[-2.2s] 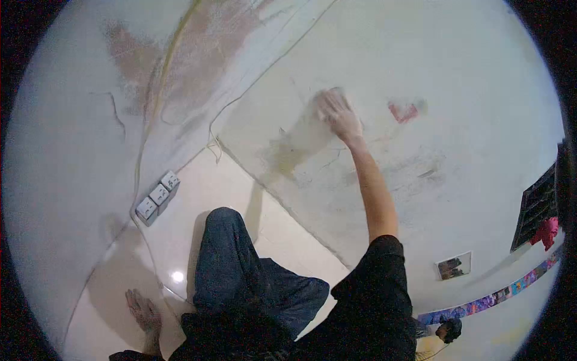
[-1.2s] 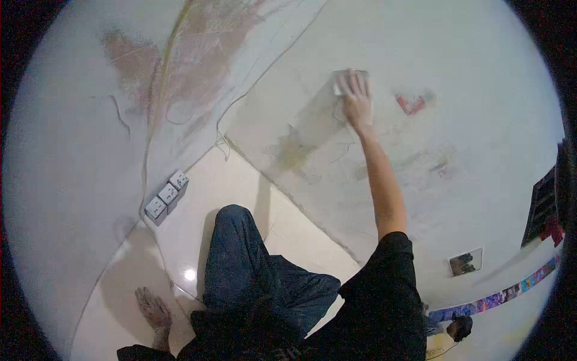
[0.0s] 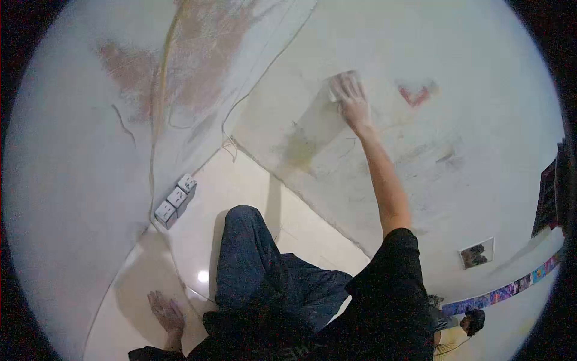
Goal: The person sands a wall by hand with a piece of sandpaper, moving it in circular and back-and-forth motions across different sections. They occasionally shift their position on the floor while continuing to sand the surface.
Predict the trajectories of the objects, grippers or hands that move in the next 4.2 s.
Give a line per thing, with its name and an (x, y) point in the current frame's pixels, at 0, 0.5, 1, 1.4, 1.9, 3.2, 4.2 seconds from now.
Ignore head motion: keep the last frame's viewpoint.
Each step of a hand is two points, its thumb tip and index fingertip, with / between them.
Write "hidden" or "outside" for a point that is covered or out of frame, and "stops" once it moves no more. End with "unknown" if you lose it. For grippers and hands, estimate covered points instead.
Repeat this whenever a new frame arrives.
piece of sandpaper: (344, 86) (332, 97) (363, 77) (362, 85) (362, 92) (437, 152) (444, 134)
left hand: (169, 302)/(157, 292) (170, 302)/(158, 292) (170, 303)/(156, 292) (169, 303)/(156, 293) (170, 303)/(157, 293) (174, 279)/(161, 269) (179, 270)/(168, 261)
right hand: (340, 102)/(334, 85) (339, 102)/(326, 87) (352, 95)/(347, 75) (361, 101)/(355, 80) (365, 107)/(358, 87) (425, 157)/(435, 145) (435, 131)/(442, 117)

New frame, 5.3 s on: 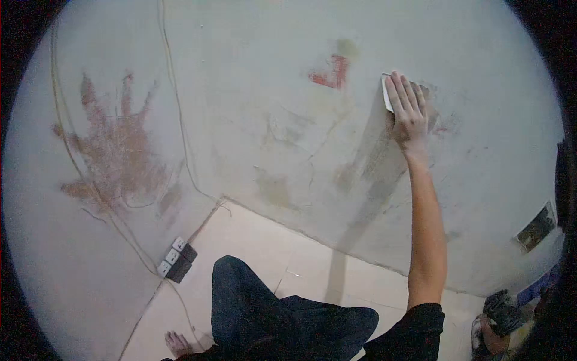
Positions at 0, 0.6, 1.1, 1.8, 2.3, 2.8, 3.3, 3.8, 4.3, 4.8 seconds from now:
piece of sandpaper: (403, 95) (402, 96) (399, 94) (394, 94) (390, 94) (394, 106) stops
left hand: (181, 334)/(173, 327) (260, 231)/(262, 231) (309, 254)/(308, 250) (342, 267)/(339, 259) (320, 263)/(315, 258) (312, 269)/(309, 262) (332, 270)/(327, 264) (306, 268)/(301, 262) (312, 268)/(306, 262) (314, 264)/(307, 261)
right hand: (389, 103)/(389, 77) (392, 102)/(388, 78) (394, 100)/(386, 77) (406, 59)/(422, 54) (382, 100)/(374, 81) (380, 114)/(379, 90) stops

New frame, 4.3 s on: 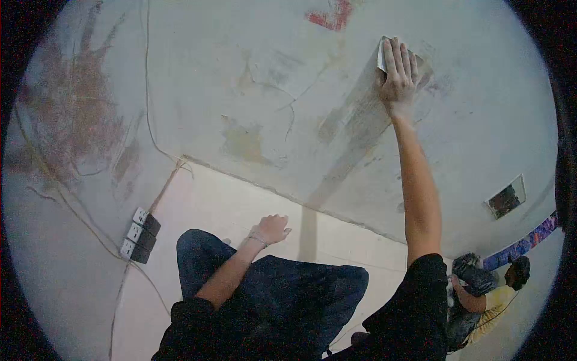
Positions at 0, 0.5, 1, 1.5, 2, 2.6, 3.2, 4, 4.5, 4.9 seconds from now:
piece of sandpaper: (397, 58) (397, 58) (396, 57) (351, 88) (363, 60) (339, 88) (327, 100) (341, 79) (328, 93) (322, 111)
right hand: (379, 64)/(386, 40) (377, 64)/(386, 40) (378, 62)/(385, 39) (342, 96)/(336, 71) (350, 74)/(349, 47) (342, 97)/(327, 73) (329, 106)/(316, 86) (338, 98)/(323, 76) (327, 106)/(308, 91) (321, 125)/(306, 106)

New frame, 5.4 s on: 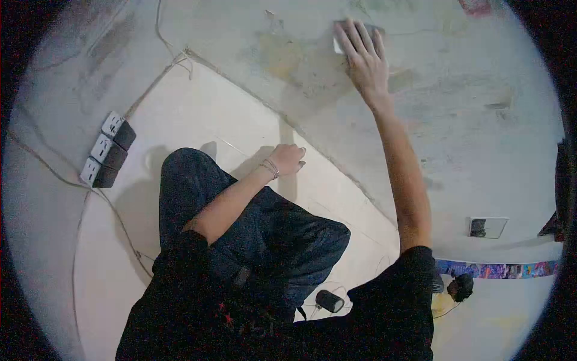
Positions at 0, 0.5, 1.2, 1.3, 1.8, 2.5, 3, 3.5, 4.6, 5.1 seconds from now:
piece of sandpaper: (357, 38) (374, 121) (367, 125) (363, 119) (366, 134) (361, 137) (353, 118) (351, 110) (355, 135) (354, 129)
right hand: (351, 52)/(340, 28) (368, 125)/(362, 106) (361, 131)/(355, 112) (358, 125)/(352, 105) (361, 140)/(354, 122) (358, 143)/(350, 127) (349, 127)/(341, 108) (349, 120)/(340, 101) (354, 143)/(342, 126) (351, 137)/(340, 119)

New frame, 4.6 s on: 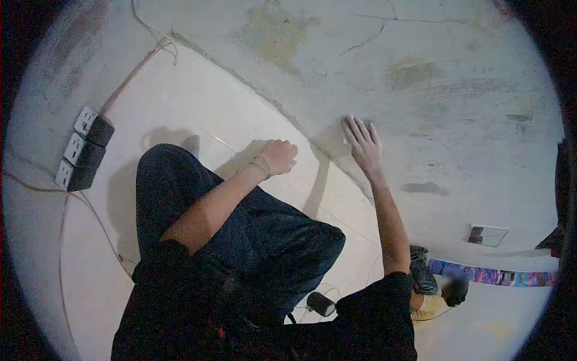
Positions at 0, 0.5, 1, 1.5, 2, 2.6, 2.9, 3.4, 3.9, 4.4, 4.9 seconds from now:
piece of sandpaper: (358, 131) (356, 125) (357, 119) (355, 122) (368, 158) (353, 140) (366, 150) (384, 170) (387, 178) (387, 183) (383, 185)
right hand: (356, 140)/(344, 120) (352, 133)/(341, 113) (353, 130)/(344, 109) (348, 131)/(341, 110) (362, 164)/(364, 146) (344, 136)/(365, 141) (361, 146)/(374, 150) (381, 168)/(393, 172) (383, 173)/(395, 179) (389, 178)/(393, 184) (386, 181)/(391, 187)

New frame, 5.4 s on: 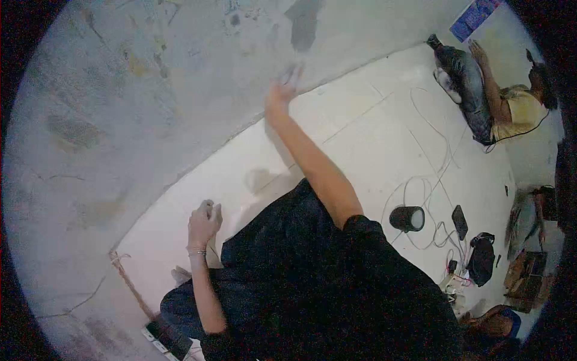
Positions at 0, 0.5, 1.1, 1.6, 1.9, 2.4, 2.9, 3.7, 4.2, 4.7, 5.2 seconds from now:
piece of sandpaper: (291, 75) (313, 69) (216, 125) (214, 117) (226, 112) (199, 126) (187, 144) (184, 139) (145, 177) (165, 144) (205, 115)
left hand: (218, 206)/(212, 205) (217, 208)/(211, 210) (217, 209)/(211, 206) (214, 209)/(209, 208) (214, 210)/(211, 206) (208, 217)/(209, 212) (205, 218)/(206, 214) (215, 206)/(212, 201) (207, 209)/(205, 203) (210, 203)/(211, 197) (203, 209)/(202, 204)
right hand: (287, 70)/(297, 63) (298, 64)/(311, 58) (203, 133)/(221, 107) (216, 129)/(199, 113) (243, 117)/(216, 127) (216, 131)/(192, 141) (204, 144)/(181, 153) (200, 145)/(178, 151) (161, 174)/(144, 184) (182, 144)/(161, 157) (221, 121)/(196, 127)

